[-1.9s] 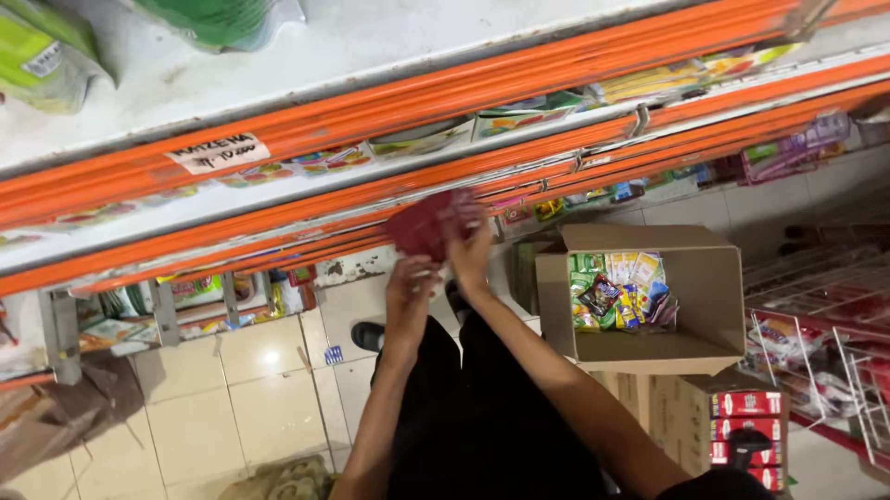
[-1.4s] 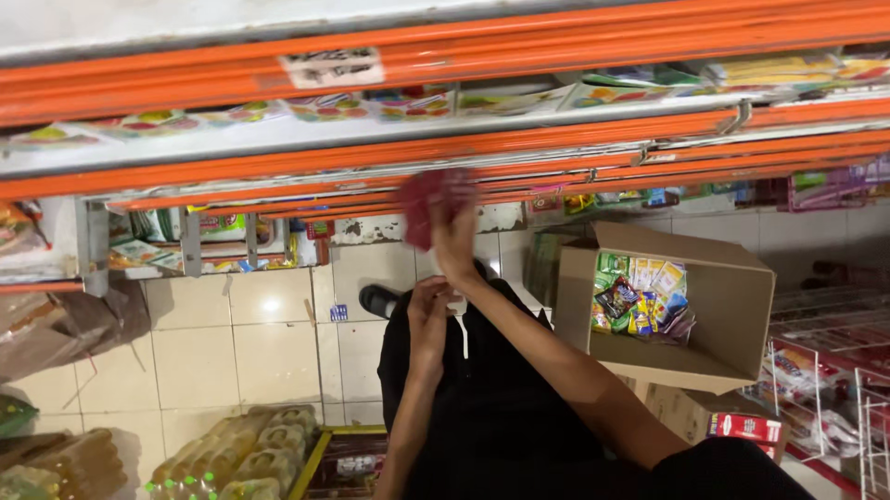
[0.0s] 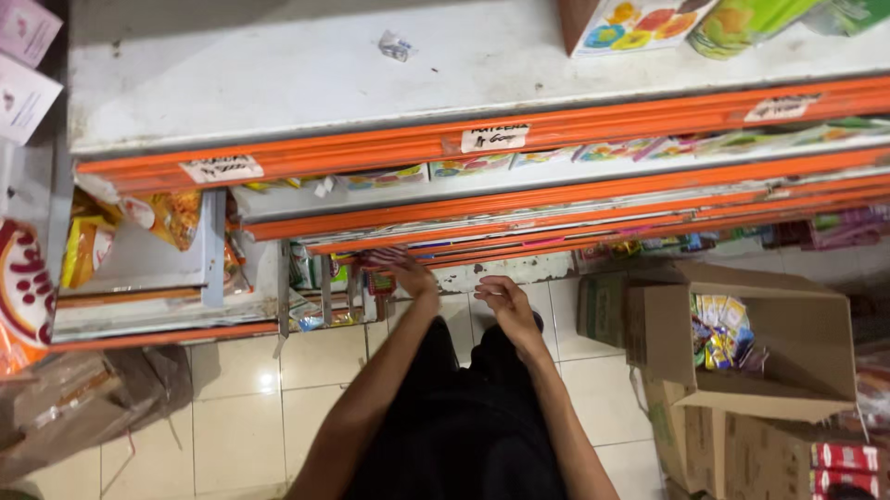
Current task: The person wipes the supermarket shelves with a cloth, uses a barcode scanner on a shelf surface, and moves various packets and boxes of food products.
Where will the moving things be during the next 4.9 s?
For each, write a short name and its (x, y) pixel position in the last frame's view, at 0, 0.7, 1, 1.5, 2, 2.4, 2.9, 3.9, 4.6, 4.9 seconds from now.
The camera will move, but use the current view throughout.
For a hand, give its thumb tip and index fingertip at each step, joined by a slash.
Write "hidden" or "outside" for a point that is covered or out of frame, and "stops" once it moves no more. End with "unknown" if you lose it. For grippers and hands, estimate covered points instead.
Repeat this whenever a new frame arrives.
dark red checked cloth: (388, 260) (437, 238) (432, 242) (462, 252) (568, 235) (508, 238) (579, 236) (555, 220) (656, 210) (576, 213)
left hand: (406, 255)/(398, 257) (453, 233)/(457, 227) (438, 235)/(435, 230) (477, 235)/(460, 225) (580, 237)/(560, 227) (551, 231)/(526, 228) (589, 222)/(566, 213) (571, 232)/(551, 201) (670, 217)/(659, 190) (595, 227)/(581, 194)
right hand: (489, 295)/(482, 281) (485, 303)/(481, 290) (508, 309)/(504, 296) (584, 299)/(575, 285) (657, 265)/(644, 260) (710, 274)/(695, 268) (746, 292)/(730, 285) (736, 258)/(722, 255) (742, 277)/(725, 269) (723, 269)/(709, 264)

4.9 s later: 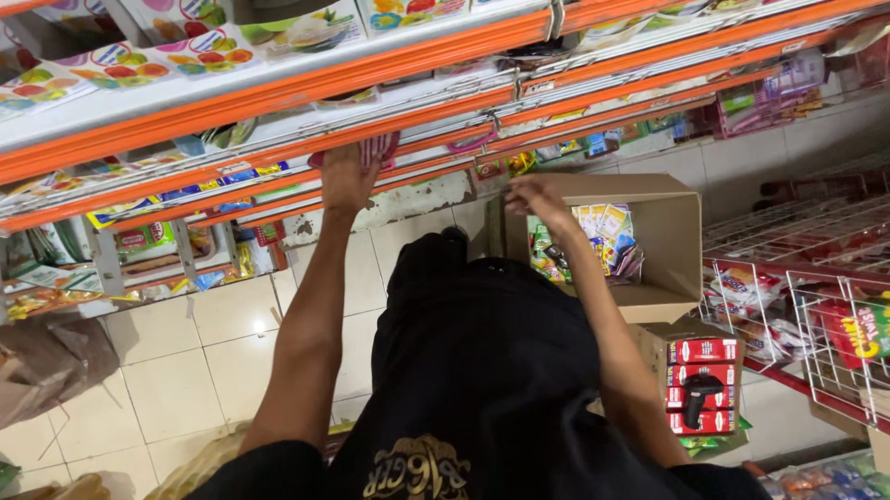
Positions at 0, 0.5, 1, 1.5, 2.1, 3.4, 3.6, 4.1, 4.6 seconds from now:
dark red checked cloth: (359, 151) (447, 135) (358, 154) (450, 136) (368, 157) (449, 148) (330, 171) (335, 173) (170, 239)
left hand: (384, 163)/(360, 130) (461, 135)/(444, 107) (383, 156)/(359, 131) (449, 142)/(449, 109) (374, 176)/(376, 148) (361, 213)/(360, 199) (338, 234)/(339, 222) (258, 226)/(265, 214) (177, 242)/(186, 243)
right hand: (519, 185)/(511, 182) (514, 184)/(504, 182) (497, 187)/(489, 185) (546, 185)/(537, 181) (497, 188)/(489, 186) (424, 117)/(416, 129) (365, 149)/(347, 159) (327, 132)/(311, 140) (146, 226)/(146, 239)

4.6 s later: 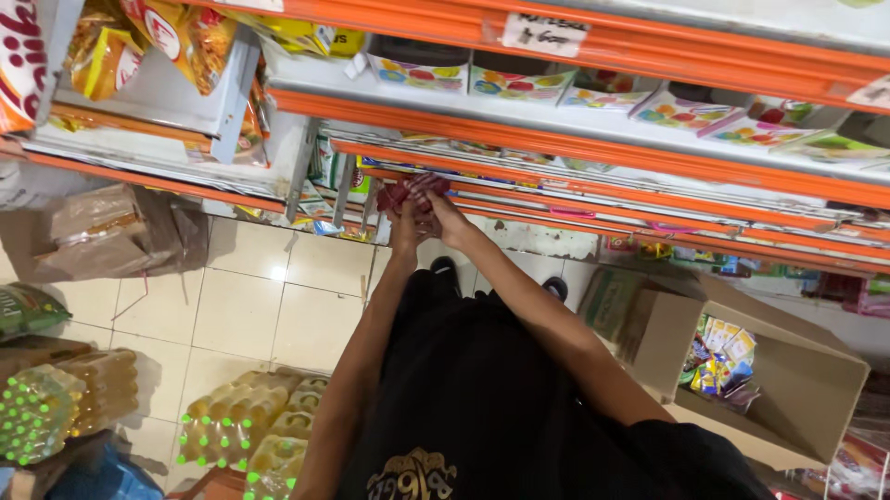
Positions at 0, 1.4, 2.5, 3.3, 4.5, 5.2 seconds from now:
dark red checked cloth: (413, 193) (429, 197) (639, 221) (609, 215) (711, 408) outside
left hand: (411, 197)/(404, 198) (408, 180)/(416, 178) (633, 200)/(651, 211) (594, 208)/(609, 195) (617, 351)/(656, 356) (627, 479)/(698, 432)
right hand: (420, 179)/(407, 188) (519, 218)/(501, 224) (658, 307)/(644, 295) (704, 326)/(690, 311) (808, 479)/(821, 486) outside

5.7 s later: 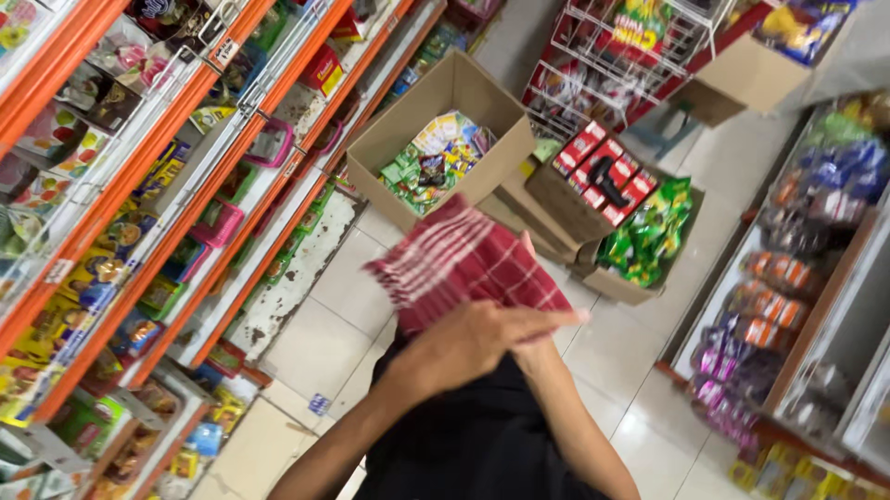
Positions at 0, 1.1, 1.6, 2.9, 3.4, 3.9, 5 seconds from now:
dark red checked cloth: (466, 269) (491, 122) outside outside outside outside outside
left hand: (509, 332)/(573, 299) (570, 129)/(540, 94) outside outside outside outside outside
right hand: (517, 267)/(499, 250) (544, 99)/(510, 88) outside outside outside outside outside

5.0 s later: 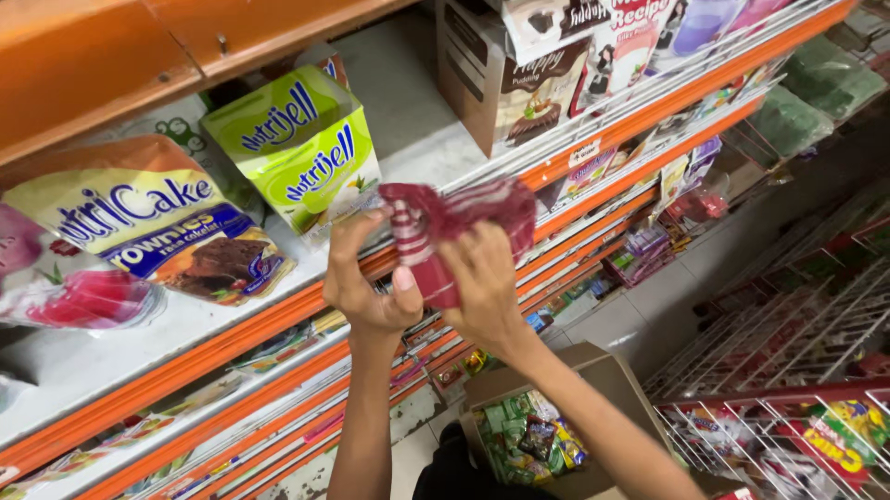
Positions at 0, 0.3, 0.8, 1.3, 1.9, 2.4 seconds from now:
dark red checked cloth: (456, 233) (467, 202) (455, 234) (534, 493) outside outside
open cardboard box of sachets: (556, 428) (556, 428) (556, 428) (556, 428) (533, 469) (538, 442)
left hand: (407, 257)/(373, 213) (405, 256)/(382, 213) (418, 254)/(397, 223) (504, 412)/(501, 395) (467, 462)/(460, 435) (448, 438)/(458, 412)
right hand: (449, 270)/(457, 227) (472, 250)/(481, 195) (440, 281)/(442, 228) (553, 474)/(542, 485) outside outside

